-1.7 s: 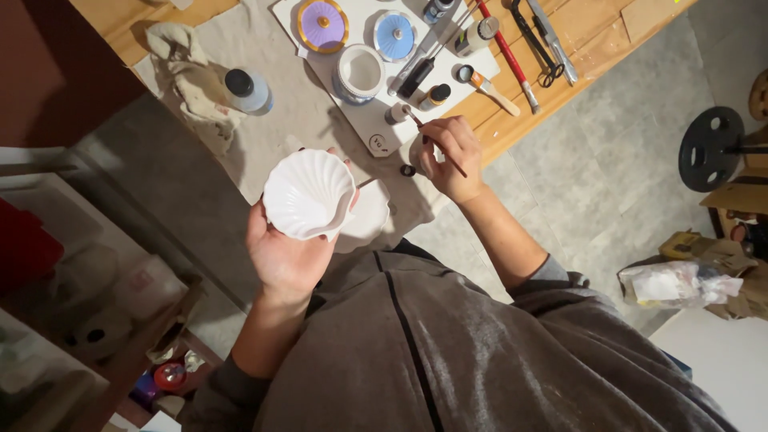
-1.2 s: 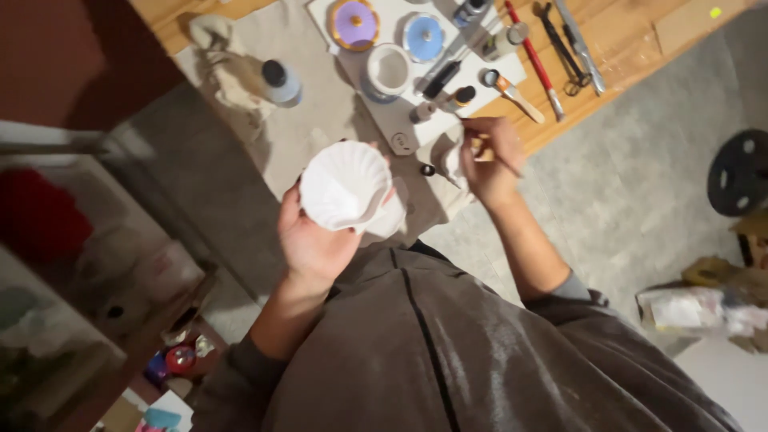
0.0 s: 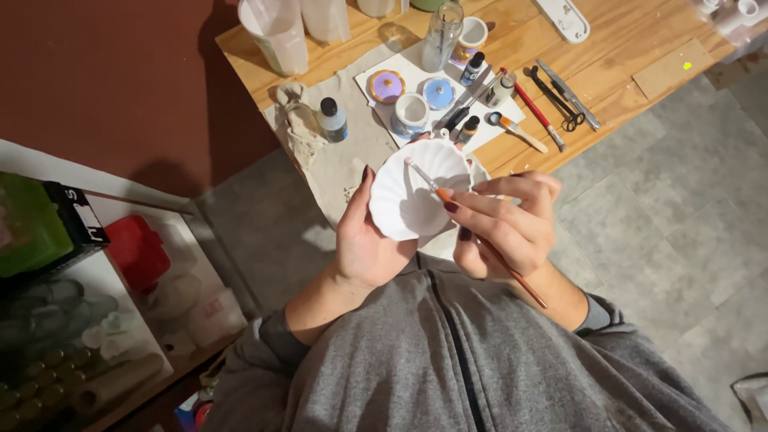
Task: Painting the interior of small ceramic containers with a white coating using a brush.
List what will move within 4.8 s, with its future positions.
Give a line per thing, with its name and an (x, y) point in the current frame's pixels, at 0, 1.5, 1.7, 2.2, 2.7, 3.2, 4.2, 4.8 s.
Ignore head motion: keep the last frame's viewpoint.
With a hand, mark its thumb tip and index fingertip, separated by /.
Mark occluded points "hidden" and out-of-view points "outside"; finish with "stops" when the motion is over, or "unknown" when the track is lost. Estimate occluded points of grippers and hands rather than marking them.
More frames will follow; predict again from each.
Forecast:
white shell-shaped ceramic dish: (420, 188) (428, 192) (428, 194) (430, 199) (430, 200) (433, 197) (352, 167) (388, 159)
thin paintbrush with red-brown handle: (475, 233) (480, 241) (496, 238) (499, 237) (498, 233) (504, 234) (492, 153) (461, 140)
left hand: (365, 166)/(427, 142) (378, 167)/(438, 147) (379, 167)/(438, 147) (382, 170)/(446, 150) (381, 172)/(445, 150) (384, 169)/(446, 149) (314, 153)/(352, 132) (366, 139)/(398, 132)
right hand: (465, 223)/(454, 201) (466, 235)/(456, 212) (485, 231)/(473, 215) (489, 228)/(476, 215) (487, 223)/(474, 209) (495, 226)/(484, 210) (485, 149)/(482, 143) (456, 138)/(450, 135)

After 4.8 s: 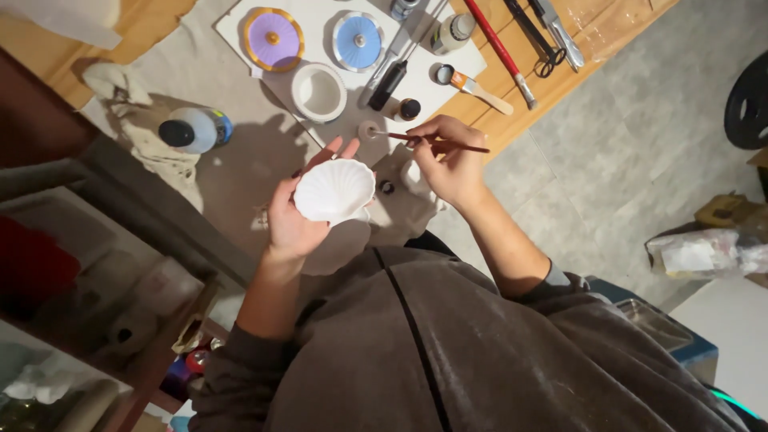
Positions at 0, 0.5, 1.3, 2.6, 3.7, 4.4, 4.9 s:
white shell-shaped ceramic dish: (335, 191) (339, 183) (346, 212) (406, 387) (412, 393) (415, 422) (412, 401)
thin paintbrush with red-brown handle: (431, 140) (427, 137) (544, 264) outside outside outside outside
left hand: (296, 174)/(339, 141) (302, 166)/(343, 135) (279, 207)/(341, 164) (312, 405)/(409, 308) (319, 413)/(413, 318) outside/(423, 335) (312, 421)/(416, 318)
right hand: (423, 138)/(414, 135) (412, 134)/(405, 132) (525, 250)/(524, 241) outside outside outside outside

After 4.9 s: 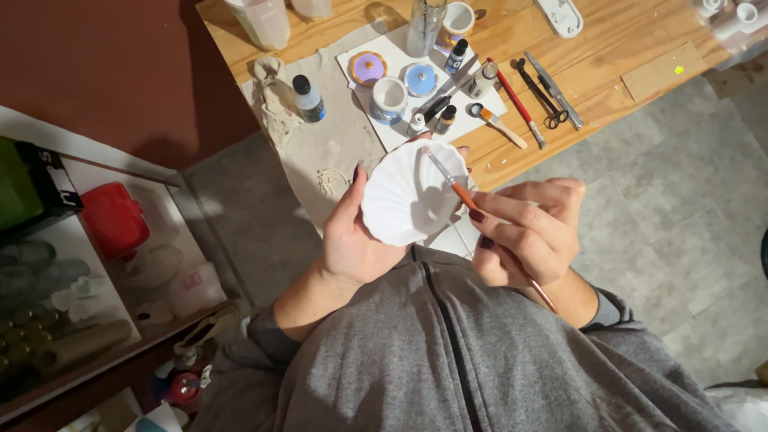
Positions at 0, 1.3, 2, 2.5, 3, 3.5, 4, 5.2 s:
thin paintbrush with red-brown handle: (491, 230) (497, 244) (500, 239) (492, 237) (506, 255) (522, 260) (517, 245) (517, 260)
left hand: (357, 163)/(428, 138) (362, 161)/(430, 140) (364, 163)/(429, 143) (367, 166)/(435, 147) (370, 168)/(434, 149) (368, 169)/(431, 150) (366, 167)/(434, 146) (374, 167)/(433, 154)
right hand: (480, 229)/(483, 214) (483, 238)/(477, 216) (489, 236)/(481, 221) (489, 227)/(472, 216) (482, 243)/(470, 231) (499, 246)/(480, 236) (501, 245)/(488, 230) (494, 249)/(472, 240)

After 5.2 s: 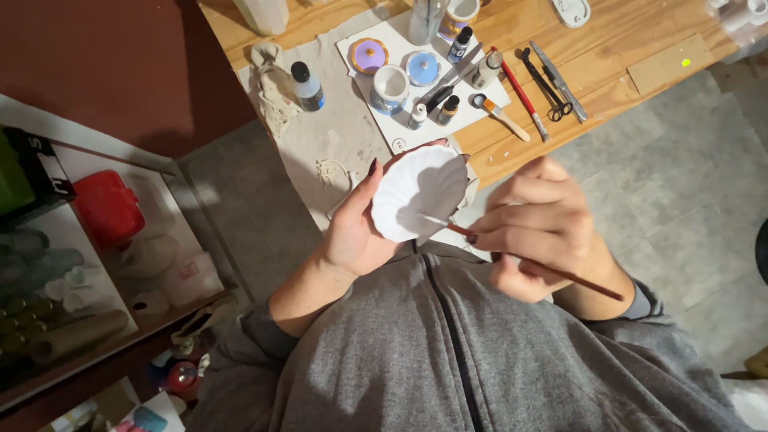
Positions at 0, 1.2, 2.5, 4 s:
white shell-shaped ceramic dish: (419, 193) (328, 164) (387, 127) (386, 164)
thin paintbrush with red-brown handle: (520, 256) (540, 113) (460, 106) (443, 194)
left hand: (375, 160)/(435, 147) (279, 147)/(332, 121) (364, 106)/(397, 104) (336, 138)/(400, 121)
right hand: (497, 244)/(474, 236) (524, 107)/(519, 102) (452, 102)/(446, 105) (445, 195)/(435, 183)

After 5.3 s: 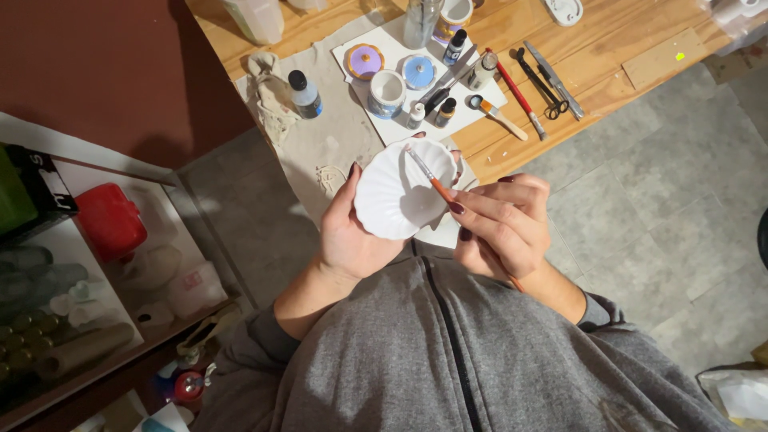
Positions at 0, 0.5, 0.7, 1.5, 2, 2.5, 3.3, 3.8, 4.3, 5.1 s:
thin paintbrush with red-brown handle: (464, 220) (471, 219) (472, 222) (480, 218) (479, 220) (486, 221) (483, 223) (484, 225) (486, 232) (488, 233)
right hand: (470, 214)/(460, 207) (474, 215)/(468, 209) (477, 216)/(471, 210) (483, 215)/(477, 207) (481, 222)/(478, 213) (484, 218)/(485, 209) (482, 219)/(482, 208) (482, 223)/(482, 210) (479, 233)/(475, 216) (479, 232)/(472, 212)

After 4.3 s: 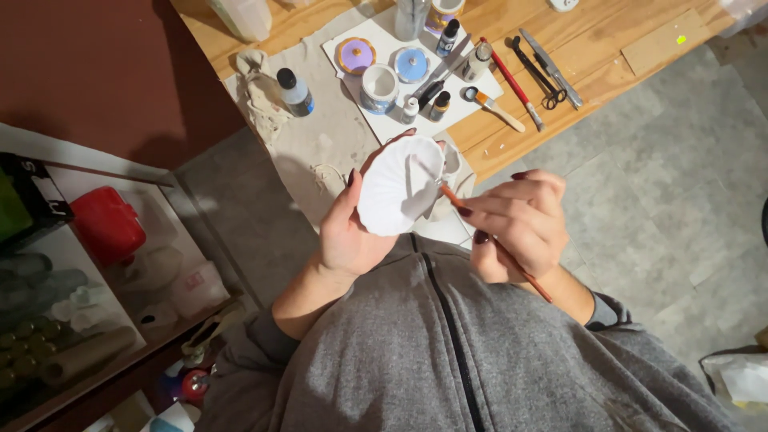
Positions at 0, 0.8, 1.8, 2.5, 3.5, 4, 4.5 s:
thin paintbrush with red-brown handle: (481, 228) (483, 230) (481, 228) (504, 242) (504, 245) (502, 249) (482, 240)
left hand: (354, 169)/(411, 134) (351, 166)/(411, 136) (351, 163)/(413, 136) (354, 172)/(415, 143) (356, 173)/(415, 148) stops
right hand: (474, 230)/(470, 212) (474, 229)/(467, 208) (477, 224)/(463, 202) (489, 234)/(472, 219) (491, 235)/(474, 218) (488, 243)/(469, 229) (483, 235)/(461, 218)

